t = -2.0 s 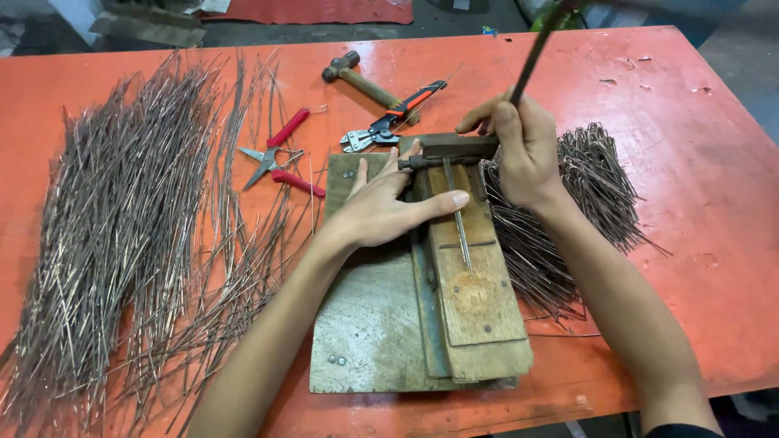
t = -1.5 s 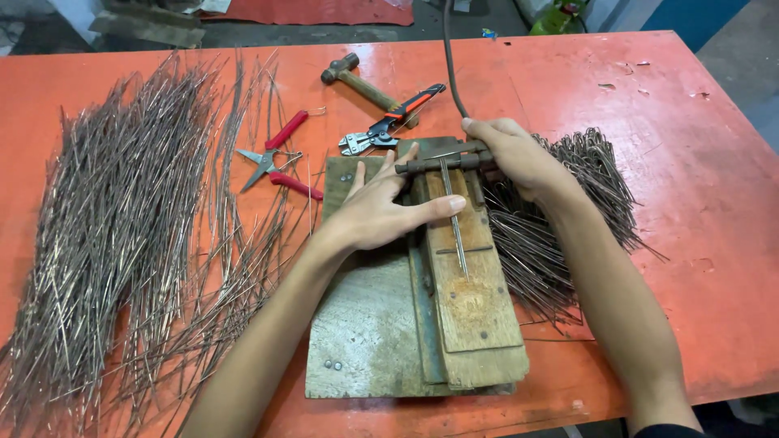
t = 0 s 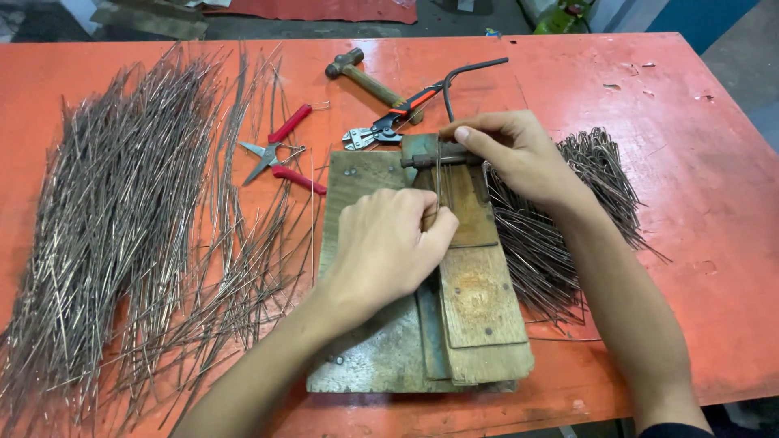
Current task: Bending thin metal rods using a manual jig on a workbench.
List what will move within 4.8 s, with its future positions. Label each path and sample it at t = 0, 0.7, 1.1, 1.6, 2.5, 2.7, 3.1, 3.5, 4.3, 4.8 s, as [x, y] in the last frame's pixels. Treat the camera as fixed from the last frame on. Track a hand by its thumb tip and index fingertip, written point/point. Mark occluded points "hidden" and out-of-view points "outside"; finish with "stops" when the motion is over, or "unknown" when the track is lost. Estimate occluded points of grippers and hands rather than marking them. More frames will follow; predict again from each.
small bunch of thin metal rods: [441, 183] [444, 130] [601, 175] hidden hidden hidden hidden hidden hidden hidden
small bunch of thin metal rods: hidden hidden hidden hidden hidden hidden [259, 204] [269, 185] [272, 99] [300, 114]
left hand: [452, 215]/[417, 245] [430, 169]/[404, 199] [369, 140]/[350, 166] [296, 190]/[266, 162] [258, 240]/[255, 221] [253, 230]/[268, 217] [261, 211]/[265, 192] [284, 173]/[285, 152] [268, 73]/[257, 55] [295, 99]/[279, 53]
right hand: [456, 133]/[442, 126] [469, 95]/[463, 80] [605, 116]/[600, 101] [501, 202]/[491, 193] [498, 194]/[490, 174] [497, 193]/[489, 174] [497, 193]/[492, 173] [500, 190]/[494, 171] [495, 192]/[493, 176] [493, 190]/[499, 178]

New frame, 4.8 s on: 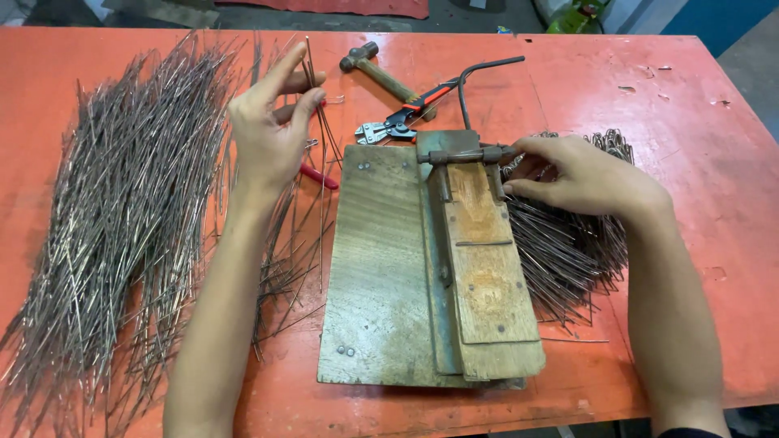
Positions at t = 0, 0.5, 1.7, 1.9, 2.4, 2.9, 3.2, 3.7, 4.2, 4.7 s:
small bunch of thin metal rods: [320, 107] [322, 104] [319, 105] [323, 105] [337, 103] [318, 87] [346, 70] [384, 84] [385, 81] [385, 77]
left hand: [316, 92]/[304, 45] [335, 122]/[332, 90] [327, 133]/[327, 92] [326, 134]/[327, 89] [336, 134]/[344, 98] [331, 117]/[330, 86] [358, 64]/[338, 18] [391, 115]/[390, 84] [392, 122]/[387, 89] [392, 123]/[392, 90]
right hand: [508, 190]/[515, 178] [508, 189]/[517, 183] [507, 183]/[509, 179] [506, 182]/[514, 178] [506, 183]/[510, 179] [507, 185]/[506, 181] [507, 187]/[503, 181] [506, 185]/[510, 182] [506, 184]/[516, 182] [507, 186]/[499, 175]

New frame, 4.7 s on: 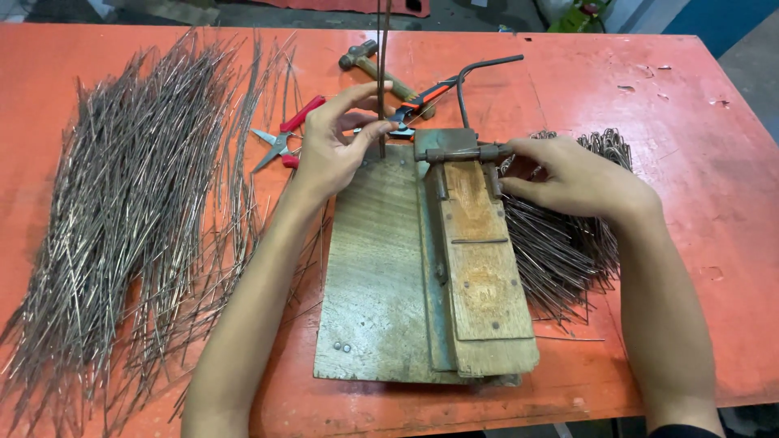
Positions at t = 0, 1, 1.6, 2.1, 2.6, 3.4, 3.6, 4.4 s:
small bunch of thin metal rods: [382, 75] [386, 81] [415, 66] [435, 85] [445, 106] [459, 135] [460, 137] [463, 147]
left hand: [389, 121]/[389, 88] [388, 124]/[392, 90] [432, 89]/[414, 49] [455, 125]/[445, 95] [457, 145]/[441, 97] [465, 145]/[462, 138] [465, 134]/[459, 136] [472, 139]/[458, 129]
right hand: [503, 184]/[496, 174] [504, 186]/[499, 175] [504, 185]/[507, 178] [508, 185]/[499, 169] [507, 185]/[499, 170] [520, 157]/[512, 137] [518, 151]/[512, 133] [456, 121]/[459, 91]

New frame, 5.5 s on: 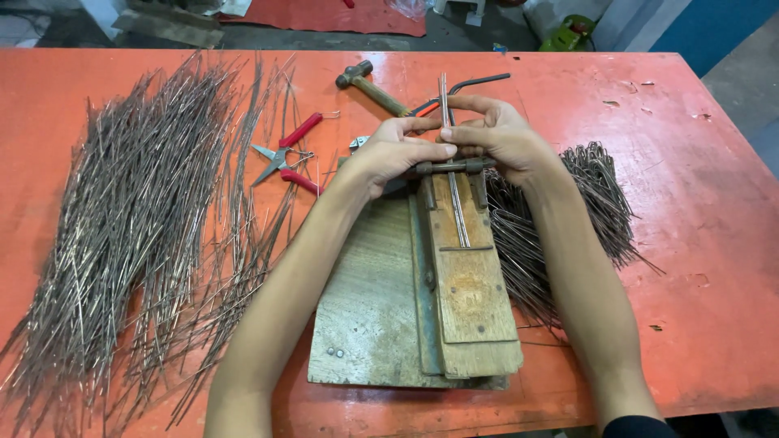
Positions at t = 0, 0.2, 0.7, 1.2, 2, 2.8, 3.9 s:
bent metal jig lever: [450, 96] [450, 96] [451, 97] [455, 71] [461, 44] [490, 16] [604, 183]
small bunch of thin metal rods: [452, 161] [450, 161] [452, 162] [452, 161] [450, 153] [451, 158] [461, 215]
left hand: [457, 151]/[442, 124] [454, 153]/[448, 130] [461, 155]/[457, 131] [465, 154]/[460, 129] [438, 225]/[438, 145] [423, 256]/[424, 178] [423, 256]/[429, 176]
right hand: [443, 140]/[446, 106] [465, 112]/[475, 95] [471, 129]/[478, 170] [454, 144]/[473, 156] [454, 137]/[464, 145] [473, 133]/[482, 118] [480, 170]/[497, 164]

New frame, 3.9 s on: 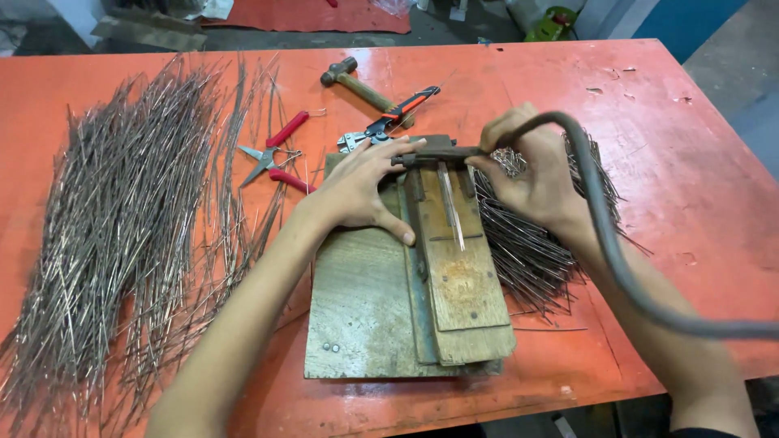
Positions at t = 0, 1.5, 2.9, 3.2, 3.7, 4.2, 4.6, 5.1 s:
bent metal jig lever: [587, 164] [586, 127] [434, 89] stops
small bunch of thin metal rods: [449, 204] [454, 210] [446, 204] [449, 206] [451, 207] [444, 192] [444, 167] [427, 152]
left hand: [414, 248]/[416, 168] [465, 204]/[421, 147] [472, 194]/[416, 138] [470, 195]/[412, 142] [477, 192]/[416, 141] [475, 193]/[413, 143] [420, 136]/[393, 131] [407, 129]/[408, 110]
right hand: [465, 158]/[482, 151] [494, 134]/[480, 145] [456, 137]/[467, 166] [467, 119]/[476, 124] [461, 175]/[482, 214] [444, 217]/[482, 245] [465, 202]/[492, 228] [453, 173]/[471, 189]

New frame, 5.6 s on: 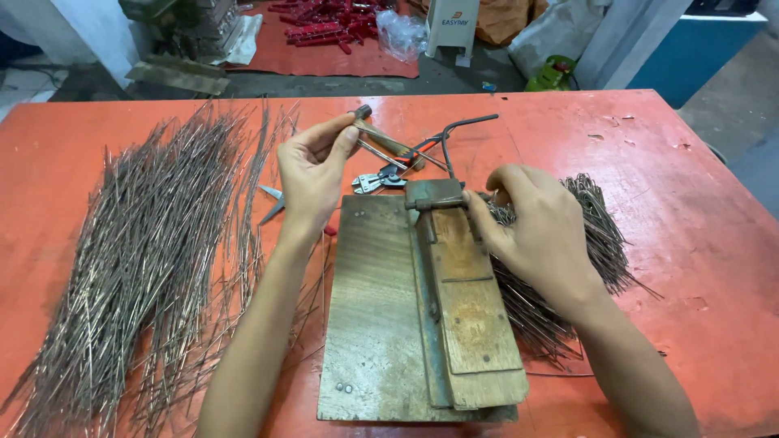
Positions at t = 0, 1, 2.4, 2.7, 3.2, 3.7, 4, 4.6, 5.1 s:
small bunch of thin metal rods: [398, 147] [456, 188] hidden hidden hidden hidden hidden hidden hidden
small bunch of thin metal rods: hidden hidden hidden hidden hidden [246, 245] [246, 245] [251, 229] [256, 233]
left hand: [357, 128]/[355, 114] [446, 191]/[445, 174] [273, 236]/[240, 211] [256, 245]/[237, 214] [242, 239]/[231, 216] [249, 241]/[249, 231] [252, 252]/[248, 223] [258, 230]/[250, 214] [261, 239]/[257, 221]
right hand: [472, 197]/[491, 190] [471, 209]/[464, 182] [530, 266]/[526, 239] [522, 272]/[522, 242] [505, 193]/[518, 155] [470, 190]/[469, 197] [470, 190]/[468, 200] [468, 189]/[471, 205] [469, 189]/[472, 207]

